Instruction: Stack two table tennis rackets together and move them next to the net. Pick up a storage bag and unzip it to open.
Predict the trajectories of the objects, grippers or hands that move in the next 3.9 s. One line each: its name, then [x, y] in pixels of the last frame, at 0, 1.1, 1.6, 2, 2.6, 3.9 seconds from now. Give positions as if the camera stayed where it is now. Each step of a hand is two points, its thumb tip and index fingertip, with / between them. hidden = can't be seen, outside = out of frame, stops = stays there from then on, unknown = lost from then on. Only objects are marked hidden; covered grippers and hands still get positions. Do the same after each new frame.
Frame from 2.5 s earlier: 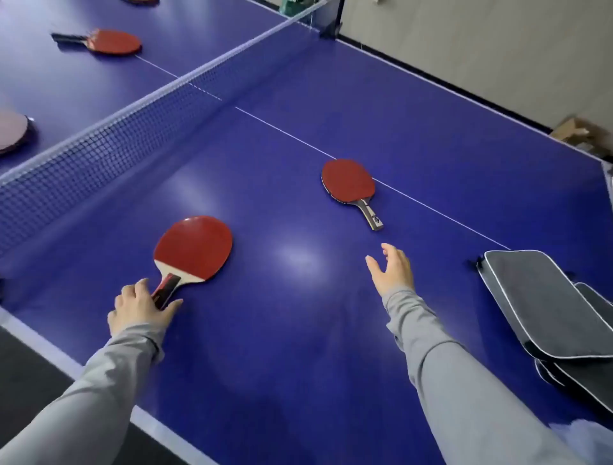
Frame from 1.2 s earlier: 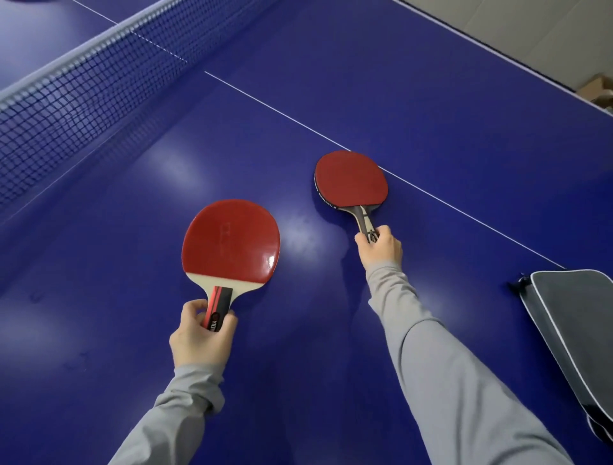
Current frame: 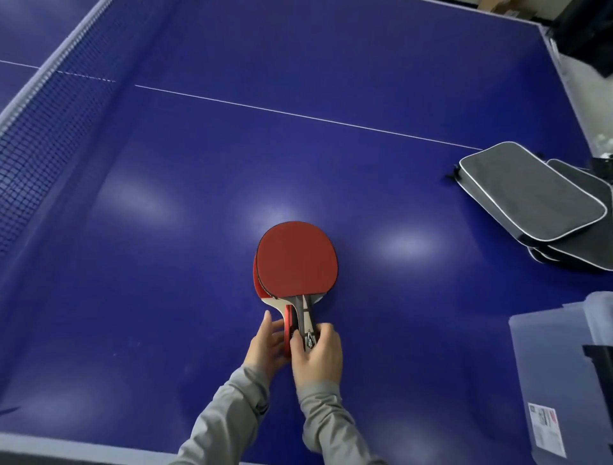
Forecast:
red racket with red-and-black handle: [286, 272] [284, 279] [164, 288] [68, 297] [78, 298] [68, 306]
red racket with black-and-cream handle: [297, 268] [276, 276] [144, 289] [35, 300] [46, 300] [35, 308]
left hand: [270, 311]/[296, 321] [277, 341]/[278, 339] [164, 356]/[160, 355] [53, 366]/[46, 362] [53, 372]/[33, 359] [225, 344]/[219, 295]
right hand: [294, 332]/[308, 334] [353, 333]/[362, 322] [316, 328]/[323, 319] [276, 327]/[285, 320] [260, 338]/[271, 330] [321, 367]/[344, 344]

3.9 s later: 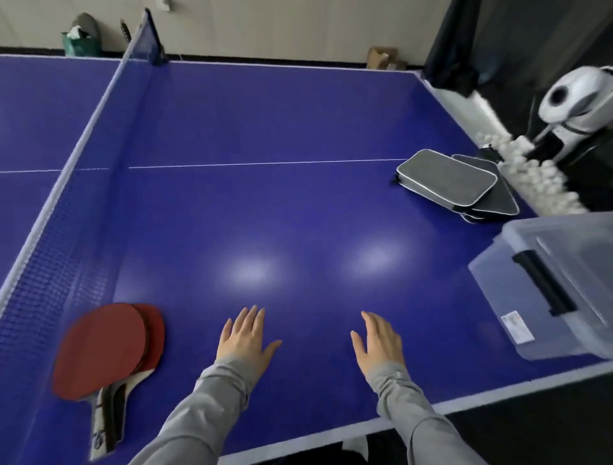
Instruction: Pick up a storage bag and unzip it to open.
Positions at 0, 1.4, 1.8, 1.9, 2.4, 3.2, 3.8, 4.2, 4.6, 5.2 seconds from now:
gray zippered storage bag with white piping: [445, 179] [445, 179] [445, 179] [445, 179] [435, 181] [506, 166] [408, 276] [389, 313] [349, 285] [324, 276]
left hand: [279, 334]/[260, 301] [529, 229]/[496, 209] [530, 230]/[500, 215] [532, 230]/[501, 216] [558, 221]/[503, 217] [502, 203]/[482, 207] [431, 291]/[400, 293] [407, 321]/[388, 304] [356, 289]/[343, 262] [320, 267]/[314, 240]
right hand: [354, 328]/[364, 308] [598, 224]/[598, 208] [528, 185]/[526, 178] [509, 180]/[508, 177] [472, 177]/[474, 182] [573, 173]/[568, 164] [495, 289]/[489, 265] [461, 262]/[451, 245] [382, 235]/[372, 230] [360, 202]/[365, 202]

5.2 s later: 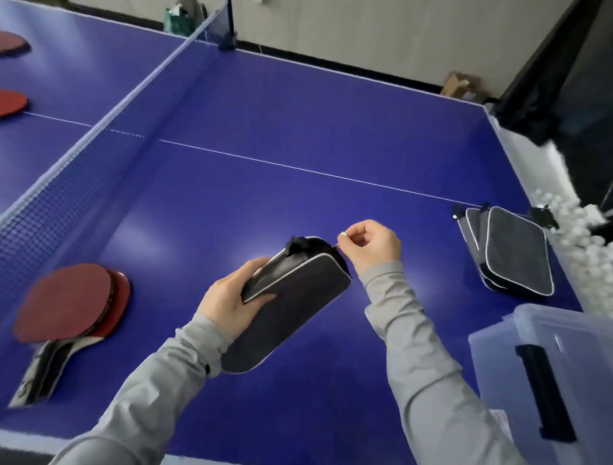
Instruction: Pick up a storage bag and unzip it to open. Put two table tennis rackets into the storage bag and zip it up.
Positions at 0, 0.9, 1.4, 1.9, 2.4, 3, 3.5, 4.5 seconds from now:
gray zippered storage bag with white piping: [285, 302] [238, 275] [242, 252] [246, 249] [266, 286] [299, 306] [303, 314] [289, 344]
left hand: [274, 294]/[274, 263] [212, 232]/[211, 227] [203, 234]/[192, 242] [214, 247]/[199, 264] [230, 256]/[223, 254] [300, 293]/[286, 271] [289, 300]/[282, 287] [264, 382]/[253, 318]
right hand: [341, 236]/[345, 238] [321, 273]/[320, 277] [312, 318]/[308, 320] [266, 323]/[266, 326] [358, 298]/[355, 294] [314, 306]/[315, 312] [330, 311]/[327, 316] [323, 377]/[331, 337]

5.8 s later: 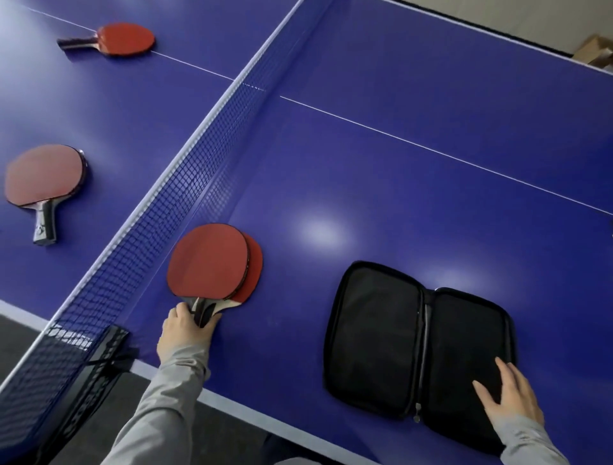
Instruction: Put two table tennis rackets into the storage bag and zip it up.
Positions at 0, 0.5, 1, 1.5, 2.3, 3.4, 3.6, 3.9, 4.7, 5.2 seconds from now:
red racket with red-and-black handle: [226, 272] [234, 270] [353, 277] [466, 338] [471, 346] [471, 345] [471, 345] [471, 345] hidden hidden
red racket with black-and-cream handle: [208, 268] [221, 264] [342, 267] [459, 329] [464, 337] [465, 337] [465, 337] [465, 337] hidden hidden
gray zippered storage bag with white piping: [421, 353] [421, 353] [421, 353] [421, 353] [421, 353] [425, 351] [428, 352] [455, 358] [486, 372] [473, 369]
left hand: [220, 313]/[191, 318] [226, 310]/[202, 318] [335, 319]/[312, 318] [455, 381]/[427, 370] [474, 391]/[449, 381] [339, 354]/[325, 344] [340, 363]/[333, 344] [405, 386]/[410, 363] [443, 358]/[420, 340] [456, 348]/[422, 328]
right hand: [476, 384]/[500, 362] [469, 389]/[496, 370] [505, 418]/[533, 401] [514, 410]/[523, 393] [508, 416]/[512, 391] [510, 420]/[515, 395] [510, 421]/[516, 396] [521, 412]/[528, 394] [523, 386]/[528, 387] [516, 388]/[520, 380]

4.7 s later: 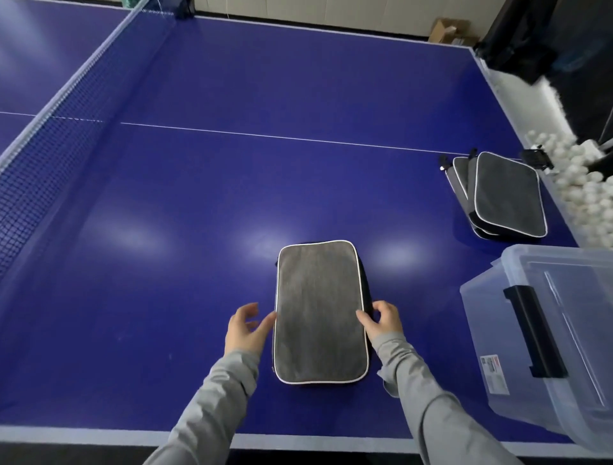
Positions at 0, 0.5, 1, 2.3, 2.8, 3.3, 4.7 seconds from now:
gray zippered storage bag with white piping: [321, 313] [322, 314] [328, 315] [293, 241] [285, 237] [294, 238] [293, 304]
left hand: [275, 313]/[260, 305] [300, 301]/[278, 295] [315, 303]/[296, 295] [279, 239]/[243, 254] [273, 234]/[234, 247] [272, 230]/[235, 236] [276, 302]/[269, 249]
right hand: [358, 314]/[366, 314] [363, 319]/[369, 311] [370, 323]/[373, 310] [313, 307]/[326, 317] [326, 311]/[329, 316] [380, 280]/[384, 282] [381, 235]/[383, 232]

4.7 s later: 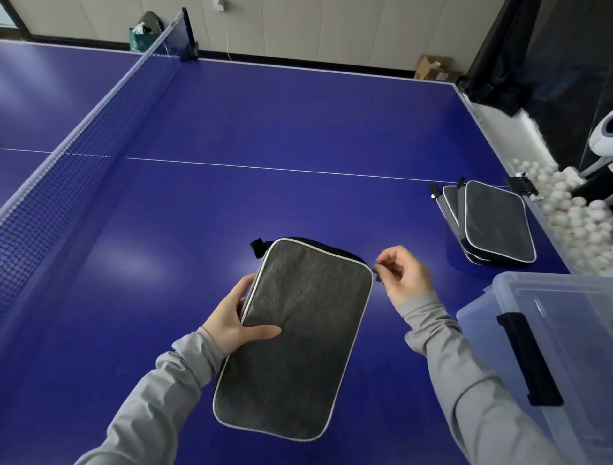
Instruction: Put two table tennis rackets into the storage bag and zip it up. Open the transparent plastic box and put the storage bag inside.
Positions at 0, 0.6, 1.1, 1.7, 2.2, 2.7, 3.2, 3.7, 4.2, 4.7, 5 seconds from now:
gray zippered storage bag with white piping: [295, 337] [284, 338] [297, 344] [272, 344] [101, 362] [46, 362] [56, 348] [56, 348] [56, 348] hidden hidden
left hand: [278, 334]/[271, 282] [285, 330]/[297, 277] [296, 333]/[310, 283] [250, 333]/[239, 295] [71, 350]/[83, 323] [33, 360]/[30, 334] [66, 330]/[62, 295] [191, 330]/[197, 297] [369, 363]/[368, 311] [609, 439]/[580, 370] outside/[591, 316]
right hand: [377, 266]/[378, 264] [352, 261]/[352, 257] [346, 260]/[347, 249] [310, 326]/[313, 309] [146, 337]/[170, 321] [87, 358]/[128, 330] [110, 343]/[134, 312] [228, 335]/[245, 302] [428, 409]/[453, 365] outside outside

